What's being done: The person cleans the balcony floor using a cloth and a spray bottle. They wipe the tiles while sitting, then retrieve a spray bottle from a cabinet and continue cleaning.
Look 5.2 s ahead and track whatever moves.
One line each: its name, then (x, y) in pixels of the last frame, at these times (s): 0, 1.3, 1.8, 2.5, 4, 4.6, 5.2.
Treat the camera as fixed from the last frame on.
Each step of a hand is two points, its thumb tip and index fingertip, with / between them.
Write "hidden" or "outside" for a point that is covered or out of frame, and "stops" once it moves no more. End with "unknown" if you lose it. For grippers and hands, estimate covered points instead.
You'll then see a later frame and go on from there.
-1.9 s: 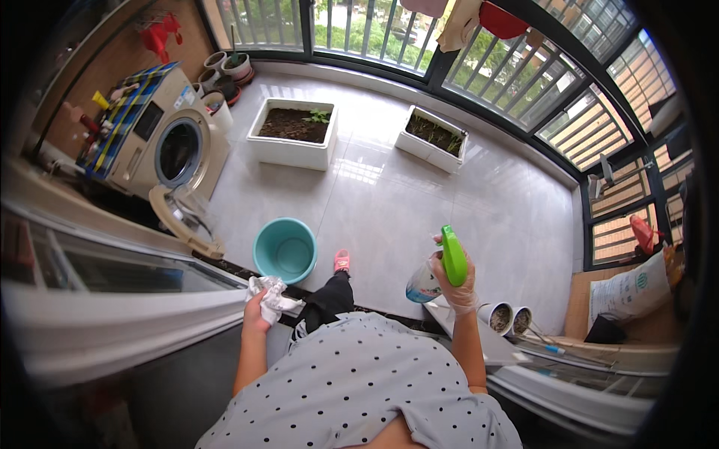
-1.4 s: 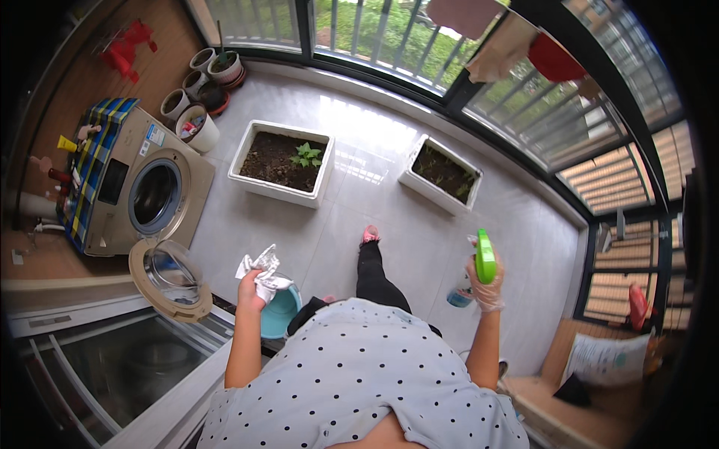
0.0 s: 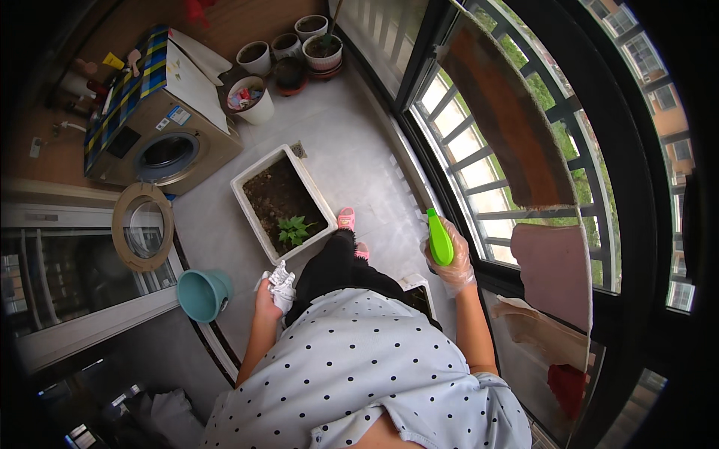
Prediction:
spray bottle with green trigger head: (438, 245) (468, 234) (480, 267) (436, 272) (352, 133) (339, 134) (341, 128)
white cloth with black print: (280, 287) (274, 259) (273, 237) (296, 250) (325, 163) (305, 141) (295, 152)
left hand: (266, 272)/(280, 267) (257, 248)/(267, 236) (259, 223)/(271, 213) (287, 235)/(298, 229) (320, 157)/(323, 158) (296, 139)/(300, 134) (290, 149)/(292, 146)
right hand: (429, 243)/(434, 219) (458, 234)/(465, 211) (473, 267)/(478, 248) (426, 273)/(432, 251) (342, 130)/(341, 119) (327, 124)/(330, 122) (333, 117)/(333, 114)

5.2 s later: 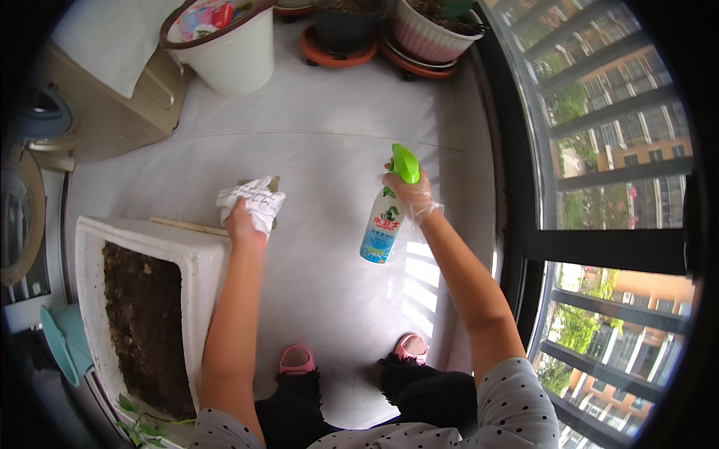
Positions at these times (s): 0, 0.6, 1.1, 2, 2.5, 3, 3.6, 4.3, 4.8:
spray bottle with green trigger head: (386, 211) (421, 229) (455, 156) (451, 206) (384, 338) (392, 327) (389, 349) (425, 293) (287, 165)
white cloth with black print: (254, 204) (262, 205) (263, 205) (262, 188) (281, 193) (265, 327) (264, 325) (287, 338) (368, 309)
left hand: (244, 193)/(255, 185) (252, 195)/(257, 187) (253, 197)/(259, 188) (251, 179)/(252, 174) (279, 188)/(280, 177) (257, 325)/(258, 308) (258, 329)/(256, 308) (280, 327)/(280, 316) (376, 316)/(369, 311)
right hand: (384, 175)/(388, 163) (417, 198)/(420, 187) (458, 117)/(463, 114) (445, 190)/(444, 166) (379, 344)/(367, 321) (373, 353)/(361, 349) (377, 383)/(376, 380) (414, 294)/(426, 267) (266, 163)/(281, 142)

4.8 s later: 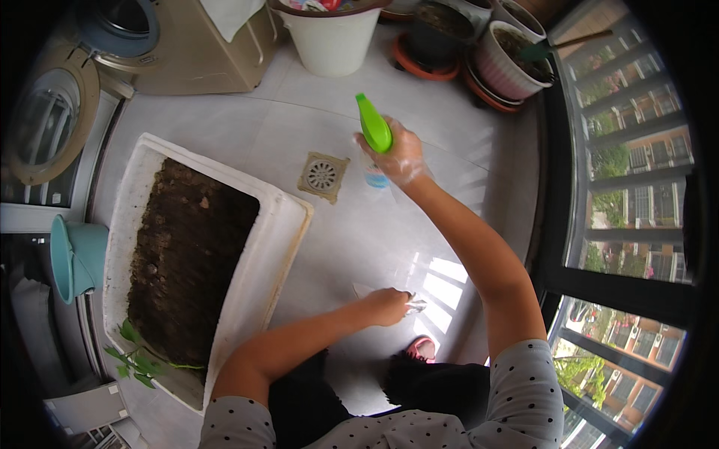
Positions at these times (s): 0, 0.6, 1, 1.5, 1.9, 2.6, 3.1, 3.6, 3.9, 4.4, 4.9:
spray bottle with green trigger head: (375, 146) (283, 102) (289, 104) stops
white cloth with black print: (402, 301) (389, 274) (405, 260) (422, 276) (497, 229) (437, 214) (442, 170) (423, 138) (420, 145) (421, 191) (425, 156)
left hand: (409, 309)/(402, 304) (396, 277)/(392, 265) (398, 244)/(406, 248) (401, 274)/(405, 280) (382, 189)/(375, 158) (383, 212)/(378, 156) (391, 220)/(381, 162) (391, 222)/(381, 163) (392, 222)/(381, 163) (390, 221)/(380, 164) (396, 220)/(386, 162)
right hand: (359, 139)/(374, 125) (280, 100)/(287, 83) (414, 261)/(400, 251) (448, 255)/(435, 254) (495, 232)/(498, 230) (416, 209)/(415, 200) (430, 156)/(431, 147) (413, 134)/(414, 129) (413, 145)/(414, 145) (408, 174)/(409, 174) (418, 160)/(418, 160)

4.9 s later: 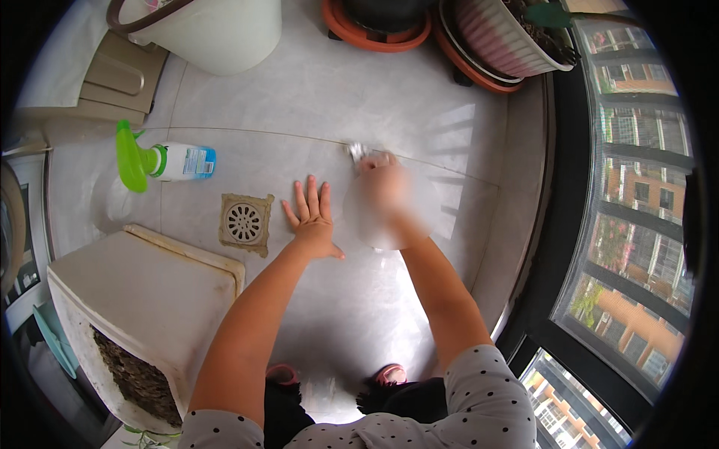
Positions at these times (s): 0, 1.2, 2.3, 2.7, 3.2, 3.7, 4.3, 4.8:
white cloth with black print: (373, 168) (358, 226) (356, 234) (353, 218) (348, 186) (358, 189) (402, 181) (378, 197)
right hand: (363, 175)/(363, 175) (361, 224)/(362, 220) (351, 218)/(354, 219) (352, 185)/(356, 187) (341, 141)/(343, 141) (344, 169)/(342, 157) (389, 146)/(391, 148) (369, 187)/(371, 182)

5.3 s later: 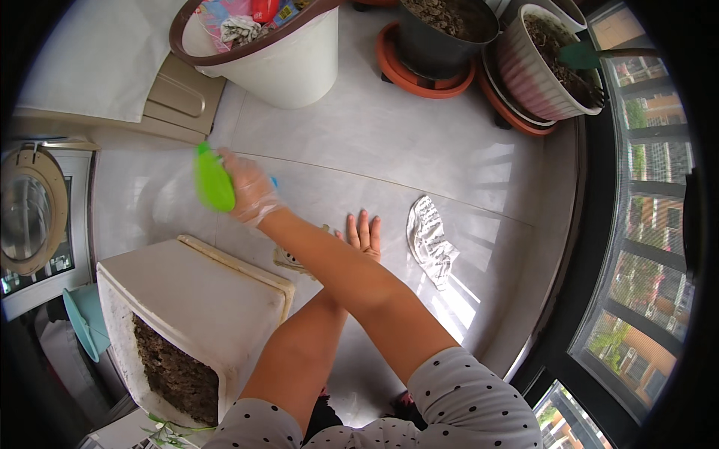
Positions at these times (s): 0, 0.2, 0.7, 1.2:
spray bottle with green trigger head: (234, 182) (311, 182) (459, 268) (453, 260)
left hand: (370, 246)/(370, 218) (384, 253)/(373, 214) (382, 285)/(367, 218) (380, 286)/(368, 218)
right hand: (222, 190)/(223, 150) (289, 176)/(288, 148) (452, 249)/(450, 229) (445, 232)/(444, 220)

